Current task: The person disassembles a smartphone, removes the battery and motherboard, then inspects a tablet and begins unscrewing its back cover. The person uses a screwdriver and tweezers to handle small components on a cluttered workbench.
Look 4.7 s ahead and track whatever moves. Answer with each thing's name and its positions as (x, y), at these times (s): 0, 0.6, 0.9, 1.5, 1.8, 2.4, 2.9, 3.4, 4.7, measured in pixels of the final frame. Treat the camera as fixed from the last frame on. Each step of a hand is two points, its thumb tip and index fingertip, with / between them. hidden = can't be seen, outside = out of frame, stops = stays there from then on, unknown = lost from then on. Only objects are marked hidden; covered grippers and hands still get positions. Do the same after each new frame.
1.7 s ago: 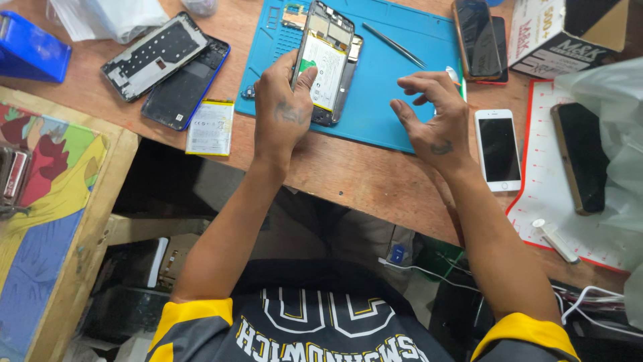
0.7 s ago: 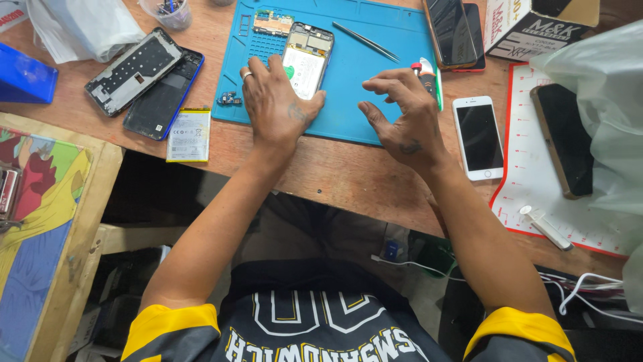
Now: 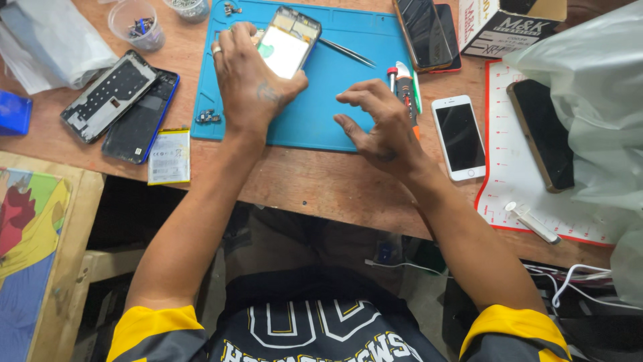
opened smartphone with exposed battery: (283, 48) outside outside outside stops
left hand: (298, 71)/(253, 33) (314, 23)/outside (311, 22)/outside (321, 15)/outside (434, 235)/(463, 199) outside (328, 177)/(332, 179) (331, 173)/(333, 177) (323, 174)/(325, 177)
right hand: (336, 118)/(339, 99) (327, 127)/(330, 107) (326, 132)/(326, 113) (326, 129)/(327, 110) (309, 138)/(305, 121) (319, 250)/(312, 249) outside outside outside

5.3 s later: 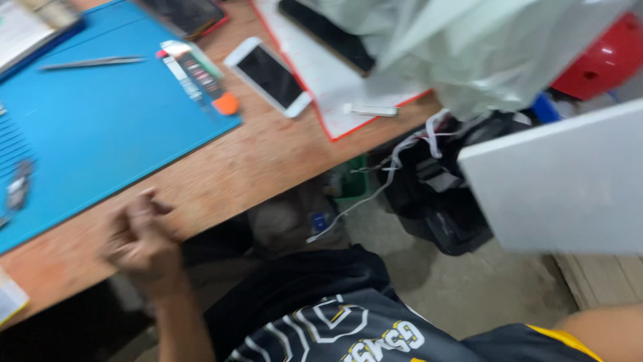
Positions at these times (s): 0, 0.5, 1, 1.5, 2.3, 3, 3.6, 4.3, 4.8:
white tablet: (460, 188) (356, 261) (181, 201) (167, 206) (174, 199) (180, 195) (161, 178) (185, 200) (178, 193)
silver screwdriver with red cap: (184, 80) (184, 80) (184, 80) (184, 80) (180, 67) (205, 70) stops
left hand: (137, 194)/(155, 194) (147, 295)/(229, 239) (79, 276)/(60, 238) (79, 294)/(56, 263) (124, 296)/(97, 266) (161, 301)/(106, 262) (85, 249)/(73, 254) (129, 272)/(112, 273) (122, 294)/(120, 261)

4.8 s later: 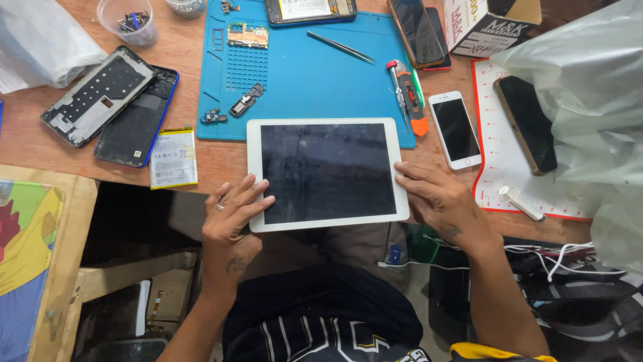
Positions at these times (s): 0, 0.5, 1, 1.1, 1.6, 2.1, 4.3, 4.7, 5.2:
white tablet: (328, 173) (315, 175) (315, 175) (315, 175) (315, 175) (315, 175) (315, 175) (315, 175) (324, 175)
left hand: (249, 222)/(270, 199) (256, 226)/(267, 201) (252, 239)/(264, 200) (251, 239)/(264, 200) (250, 239)/(263, 200) (250, 240)/(264, 202) (253, 238)/(267, 203) (258, 233)/(255, 207) (254, 212)/(259, 205)
right hand: (409, 197)/(397, 178) (493, 94)/(503, 75) outside outside outside outside outside (399, 164)/(400, 137) (388, 183)/(396, 157)

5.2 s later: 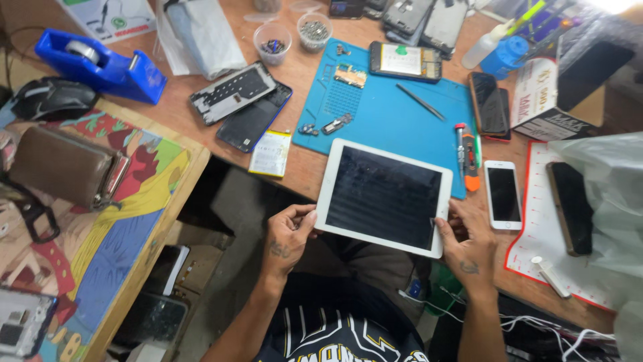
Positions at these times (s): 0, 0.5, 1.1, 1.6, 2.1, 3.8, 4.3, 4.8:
white tablet: (384, 197) (381, 199) (381, 201) (372, 203) stops
left hand: (316, 212)/(320, 207) (310, 220)/(314, 214) (311, 220)/(315, 216) (303, 218)/(307, 214) stops
right hand: (438, 220)/(451, 199) (434, 217)/(448, 200) (432, 220)/(446, 203) (457, 207)/(472, 186) outside outside outside outside

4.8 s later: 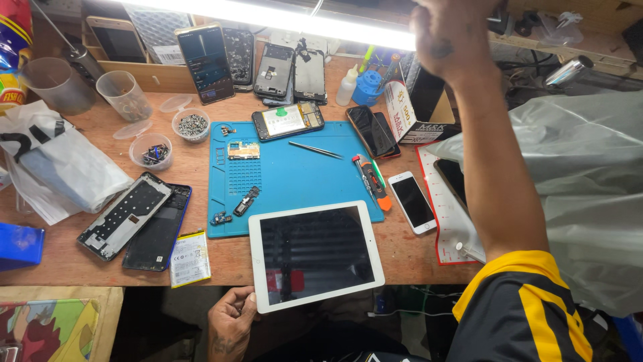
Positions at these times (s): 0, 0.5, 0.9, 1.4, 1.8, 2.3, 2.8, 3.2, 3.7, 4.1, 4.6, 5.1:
left hand: (255, 295)/(260, 291) (256, 295)/(260, 290) (257, 294)/(260, 289) (256, 293)/(259, 289) (257, 292)/(259, 290) (257, 294)/(260, 293) (260, 295)/(267, 294) (267, 300)/(269, 291) (267, 298)/(270, 288) (279, 303)/(276, 293) (277, 293)/(274, 293) (269, 294)/(266, 291)
right hand: (425, 19)/(417, 9) (369, 39)/outside (429, 32)/outside (368, 122)/(366, 109) (365, 253)/(364, 233) (380, 258)/(383, 239) (378, 260)/(382, 241) (374, 260)/(378, 241) (371, 266)/(376, 245) (370, 268)/(376, 250) (379, 241)/(386, 225) unknown

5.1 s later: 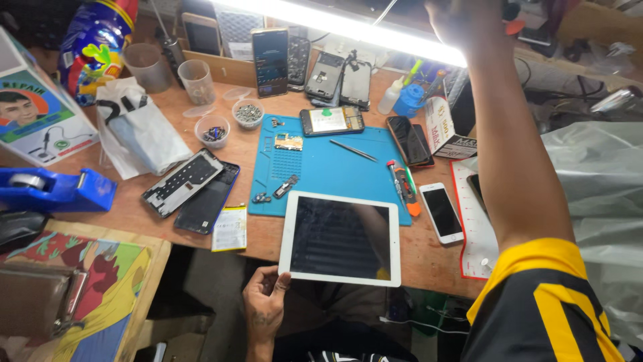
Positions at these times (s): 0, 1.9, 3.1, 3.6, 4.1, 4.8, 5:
white tablet: (341, 238) (341, 235) (351, 228) (345, 230) (349, 238) (350, 229) (351, 230)
small blue pry tool: hidden (533, 15) (394, 258) (429, 252) (426, 238) (383, 181) (379, 182)
left hand: (290, 273)/(287, 270) (285, 268)/(287, 276) (361, 272)/(367, 276) (356, 275)/(362, 277) (360, 281)/(365, 290) (361, 272)/(361, 274) (362, 275)/(360, 273)

